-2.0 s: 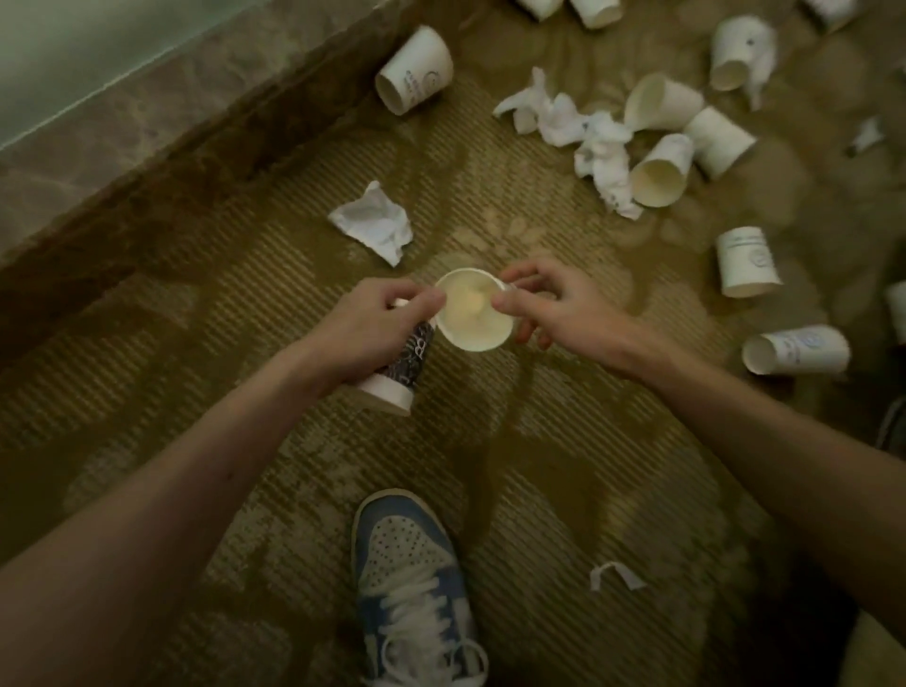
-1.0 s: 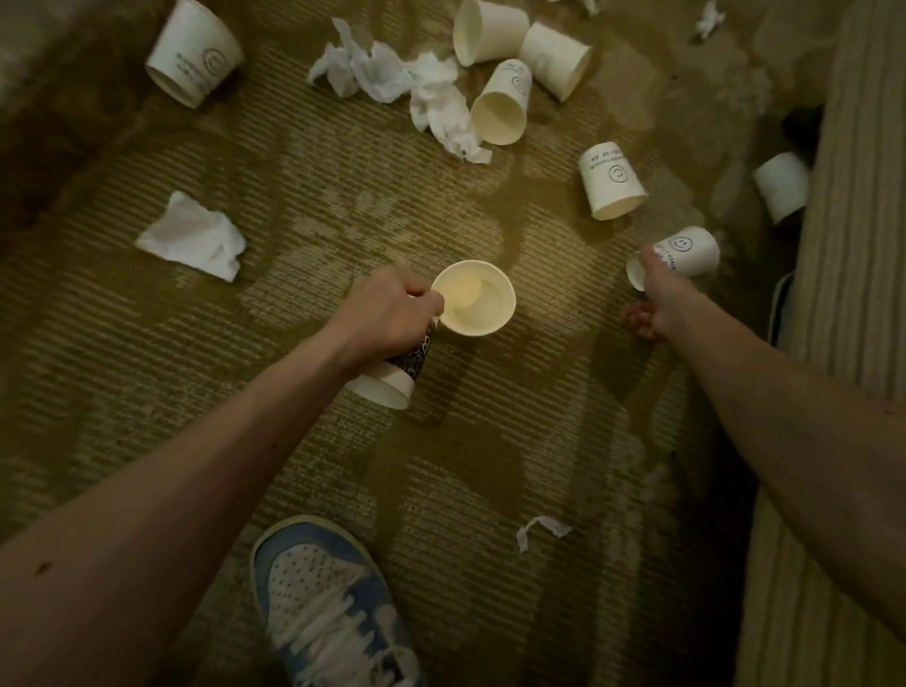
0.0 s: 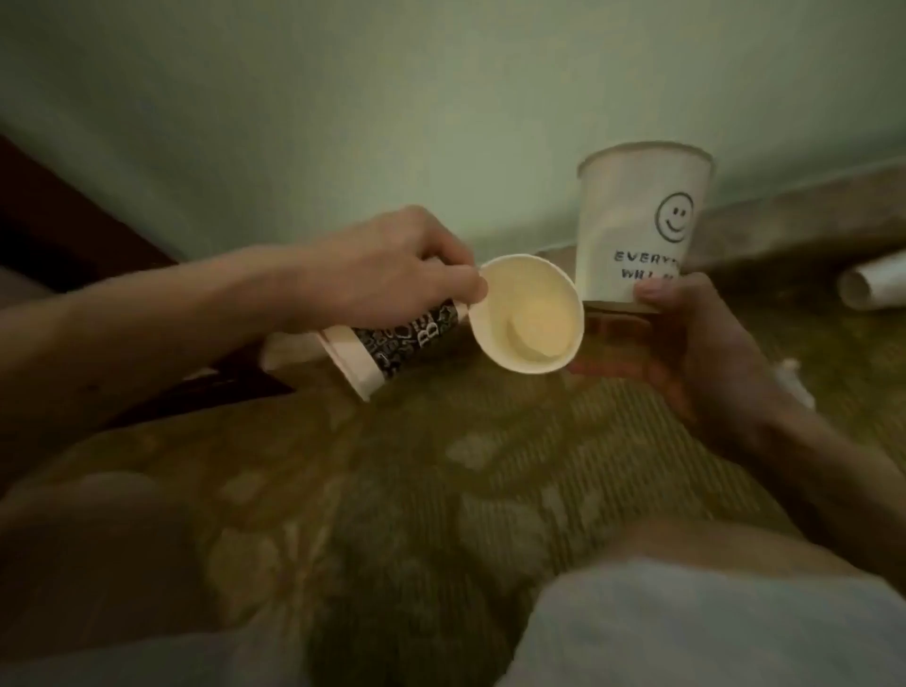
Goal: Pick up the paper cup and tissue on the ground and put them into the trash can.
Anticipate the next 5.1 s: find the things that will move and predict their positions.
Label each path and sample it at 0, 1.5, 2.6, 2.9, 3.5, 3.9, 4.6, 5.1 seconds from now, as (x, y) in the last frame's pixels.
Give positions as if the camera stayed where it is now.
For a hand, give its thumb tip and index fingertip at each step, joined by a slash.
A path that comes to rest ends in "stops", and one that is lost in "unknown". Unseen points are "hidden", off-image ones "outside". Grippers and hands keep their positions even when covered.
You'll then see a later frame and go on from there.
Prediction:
black patterned paper cup: (394, 344) outside hidden hidden hidden hidden hidden hidden
white paper cup: (525, 313) outside hidden hidden hidden hidden hidden hidden
smiley-face paper cup: (641, 227) outside hidden hidden hidden hidden hidden hidden
crumpled white tissue: (793, 382) (793, 382) (793, 382) (793, 382) (786, 392) outside hidden hidden
left hand: (495, 283)/(482, 317) outside (682, 436)/(658, 431) (766, 437)/(748, 433) (777, 368)/(767, 363) outside outside outside
right hand: (637, 293)/(592, 284) outside (736, 507)/(755, 474) (787, 452)/(810, 411) (787, 421)/(784, 421) outside outside outside

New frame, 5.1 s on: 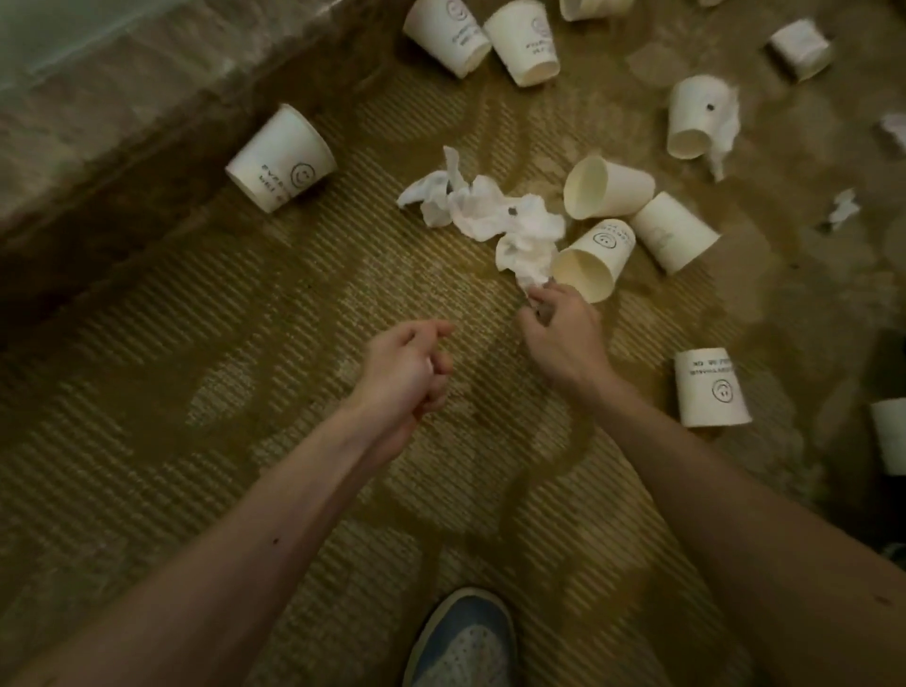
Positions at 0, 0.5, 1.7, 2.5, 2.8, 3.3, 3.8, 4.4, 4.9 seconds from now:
crumpled white tissue: (528, 261) (482, 364) (403, 344) (413, 346) (391, 336) (356, 318) (381, 311) (655, 468) (685, 452)
crumpled white tissue: (488, 210) (488, 210) (496, 216) (449, 367) (411, 325) (368, 322) (392, 312) (658, 478) (686, 461)
small white tissue: (432, 191) (432, 191) (432, 191) (432, 191) (432, 191) (424, 192) (435, 310) (659, 504) (669, 479)
left hand: (427, 329)/(452, 334) (429, 355)/(445, 308) (401, 293)/(411, 314) (413, 296)/(435, 302) (398, 270)/(441, 319) (324, 254)/(357, 282) (345, 241)/(391, 274) (706, 446)/(694, 463) (738, 431)/(721, 449)
right hand: (522, 306)/(523, 291) (514, 320)/(506, 379) (500, 252)/(503, 276) (464, 378)/(457, 383) (388, 343)/(376, 337) (409, 210)/(418, 184) (439, 283)/(429, 314) (714, 478)/(652, 469) (844, 441)/(862, 443)

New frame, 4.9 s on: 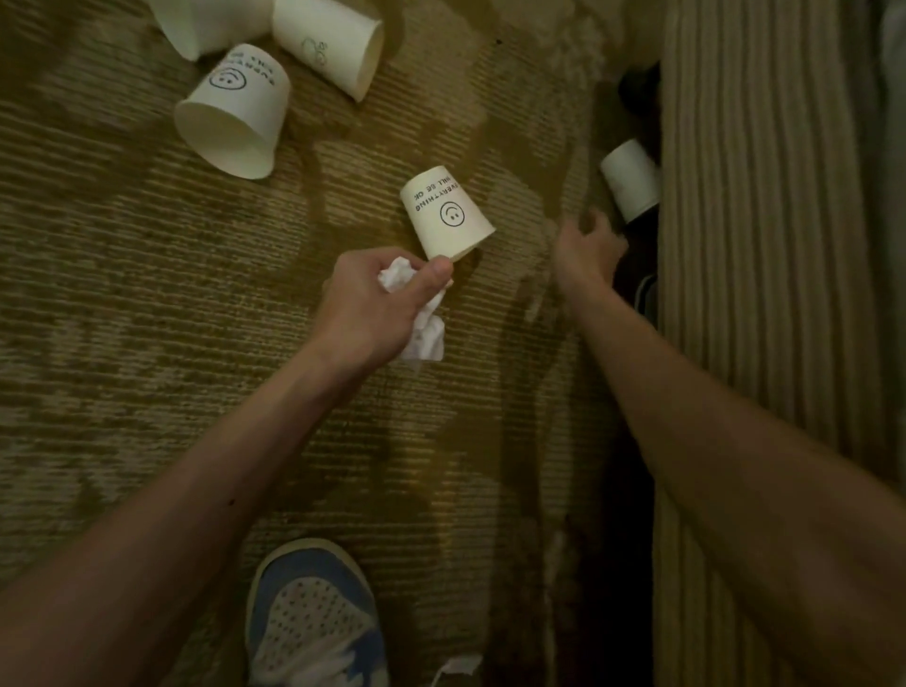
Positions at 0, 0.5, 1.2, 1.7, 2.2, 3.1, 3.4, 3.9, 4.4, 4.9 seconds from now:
crumpled white tissue: (415, 303) (384, 285) (261, 244) outside hidden hidden hidden hidden hidden hidden
crumpled white tissue: (419, 312) (389, 293) (268, 256) outside hidden hidden hidden hidden hidden hidden
small white tissue: (423, 334) (394, 308) (267, 278) outside hidden hidden hidden hidden hidden hidden
paper cup with line drawing: (631, 178) (610, 163) (336, 164) outside hidden hidden hidden hidden hidden hidden
left hand: (446, 257)/(444, 283) (412, 231)/(413, 258) (282, 140)/(297, 171) outside unknown
right hand: (570, 214)/(589, 207) (592, 192)/(594, 182) (387, 174)/(421, 140) (143, 116)/(131, 77) unknown

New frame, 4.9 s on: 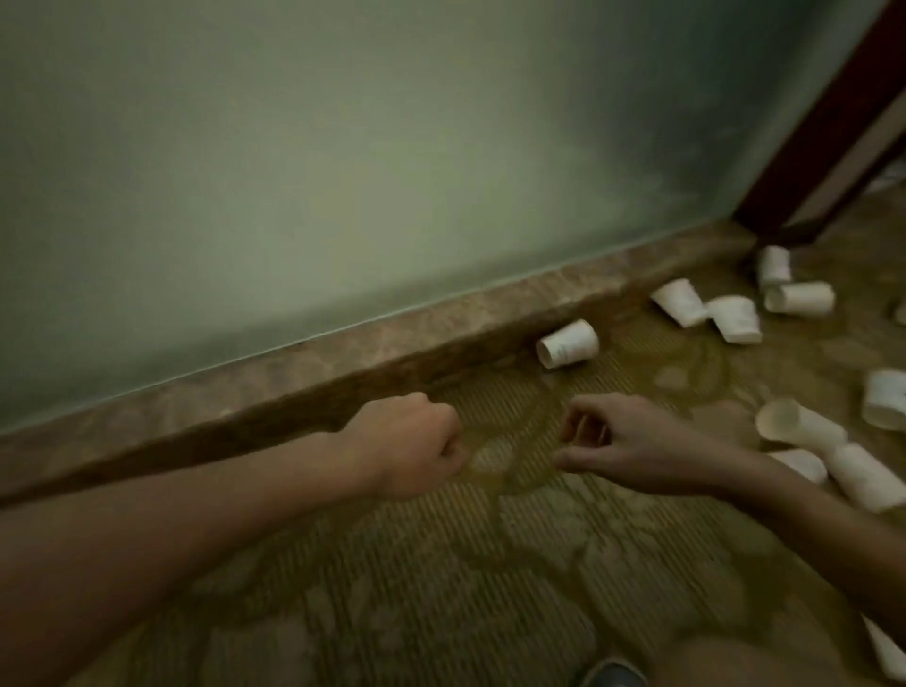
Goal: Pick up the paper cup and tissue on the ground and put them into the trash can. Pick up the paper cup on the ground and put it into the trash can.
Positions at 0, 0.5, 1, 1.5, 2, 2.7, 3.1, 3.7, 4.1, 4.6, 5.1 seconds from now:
smiley-face paper cup: (796, 466) (796, 466) (753, 463) (687, 518) (658, 541) (529, 398) (527, 385) (474, 387) outside hidden hidden
smiley-face paper cup: (889, 647) (889, 647) (889, 647) (889, 647) (869, 638) (637, 406) (605, 386) (581, 408) (267, 337) hidden hidden
smiley-face paper cup: (568, 344) (568, 344) (568, 344) (568, 344) (568, 344) (568, 344) (567, 342) (541, 356) (176, 245) hidden hidden
left hand: (478, 447)/(437, 459) (696, 491)/(689, 500) (695, 471)/(693, 482) (723, 506)/(680, 487) (692, 536)/(688, 512) (565, 373)/(522, 345) (562, 362)/(534, 337) (539, 365)/(520, 346) (138, 275)/(124, 227) unknown
right hand: (544, 460)/(558, 446) (766, 464)/(810, 481) (745, 460)/(752, 477) (704, 529)/(681, 530) (801, 590)/(869, 576) (608, 371)/(616, 357) (583, 351)/(594, 335) (553, 357)/(548, 367) (210, 228)/(207, 260) unknown

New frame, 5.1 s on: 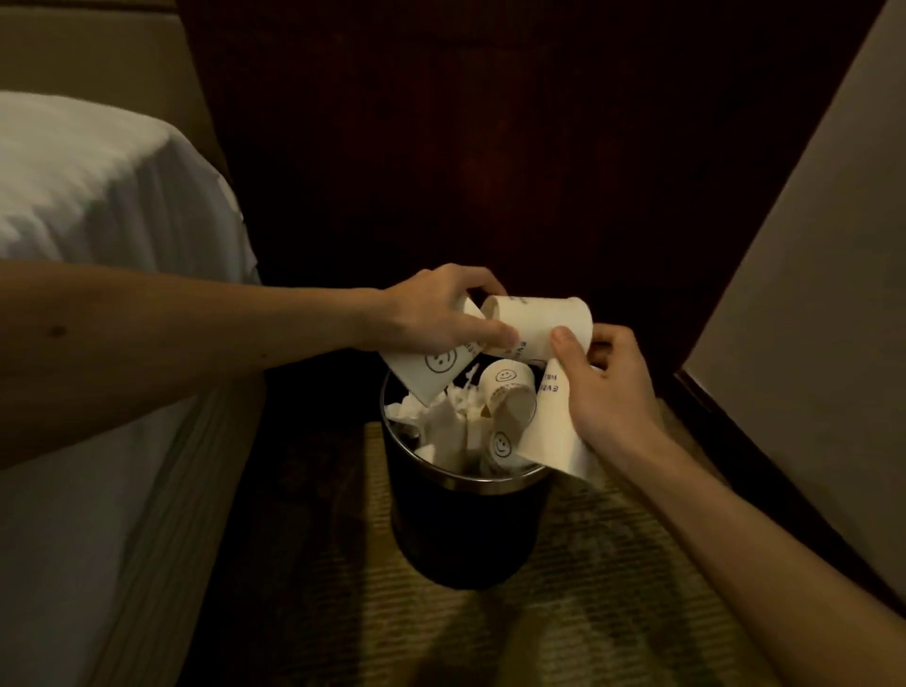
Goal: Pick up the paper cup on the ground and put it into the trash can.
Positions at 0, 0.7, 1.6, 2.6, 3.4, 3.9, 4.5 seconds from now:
smiley-face paper cup: (436, 354) (406, 380) (442, 414) (438, 411) hidden hidden hidden
smiley-face paper cup: (562, 422) (556, 420) (561, 419) (484, 379) (731, 468) hidden hidden
smiley-face paper cup: (538, 327) (479, 360) (461, 384) hidden hidden hidden hidden
left hand: (522, 331)/(509, 297) (474, 352)/(441, 341) (450, 370)/(434, 355) (498, 355)/(486, 340) outside unknown
right hand: (559, 321)/(575, 326) (574, 336)/(554, 364) (610, 342)/(584, 363) (498, 372)/(505, 355) outside unknown

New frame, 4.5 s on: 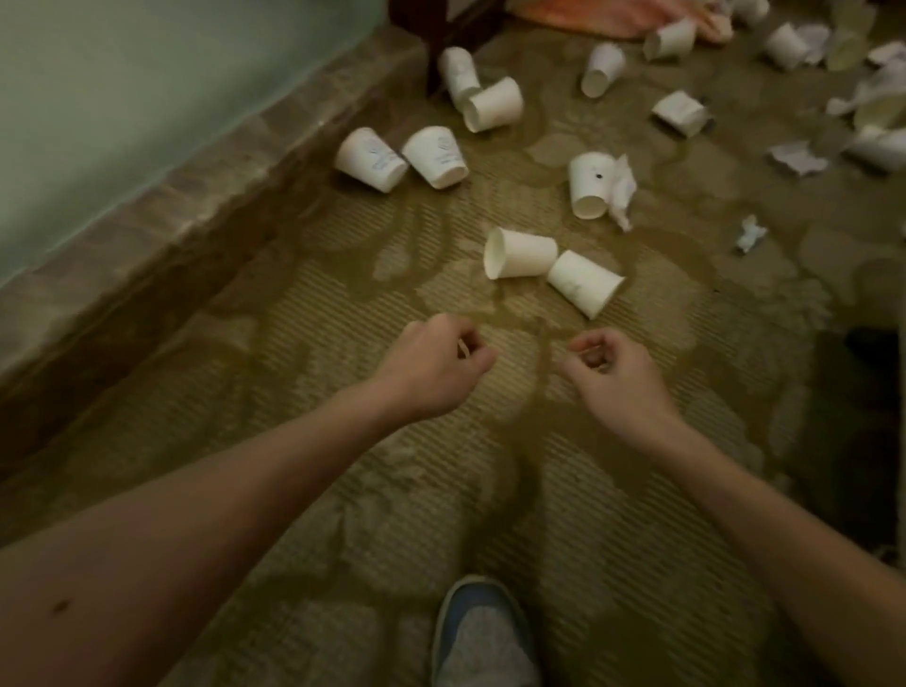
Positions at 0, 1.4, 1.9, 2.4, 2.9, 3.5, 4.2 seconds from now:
paper cup with line drawing: (585, 283) (469, 311) (396, 345) (400, 462) hidden outside (545, 96)
paper cup with cartoon logo: (520, 254) (520, 254) (500, 254) (483, 458) outside outside (543, 160)
left hand: (498, 352)/(488, 362) (488, 292)/(454, 283) (425, 307)/(404, 323) (475, 431)/(475, 395) outside outside (533, 136)/(536, 148)
right hand: (551, 353)/(562, 344) (519, 293)/(515, 325) (472, 274)/(495, 229) (457, 400)/(479, 427) outside outside (602, 159)/(594, 154)

